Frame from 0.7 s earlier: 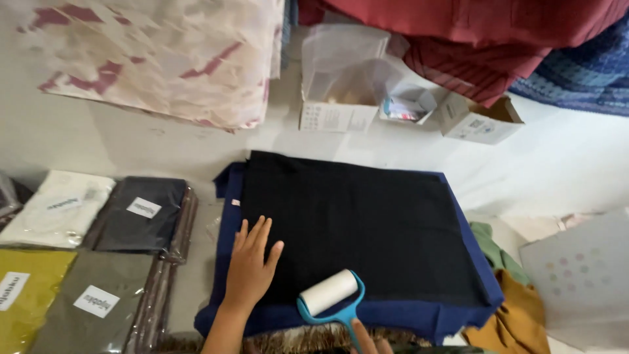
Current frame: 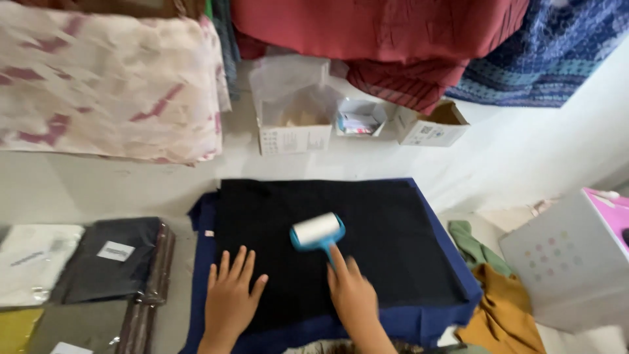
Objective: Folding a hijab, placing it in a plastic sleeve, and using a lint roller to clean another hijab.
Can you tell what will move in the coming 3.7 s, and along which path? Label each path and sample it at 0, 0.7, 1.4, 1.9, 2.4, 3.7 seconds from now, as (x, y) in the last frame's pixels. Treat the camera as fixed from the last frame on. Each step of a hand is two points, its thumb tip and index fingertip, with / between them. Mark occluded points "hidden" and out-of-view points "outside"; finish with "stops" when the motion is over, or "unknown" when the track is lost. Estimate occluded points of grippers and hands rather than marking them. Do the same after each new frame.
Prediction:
blue-handled lint roller: (318, 234) (340, 193) (395, 237) (413, 254) (421, 218) (468, 125)
left hand: (265, 278)/(250, 254) (261, 281)/(247, 257) (263, 282)/(248, 257) (258, 284)/(243, 258) (253, 284)/(238, 261) (237, 313)/(248, 301)
right hand: (332, 271)/(333, 247) (345, 219)/(351, 200) (406, 274)/(412, 251) (425, 292)/(433, 267) (429, 250)/(437, 229) (495, 148)/(494, 129)

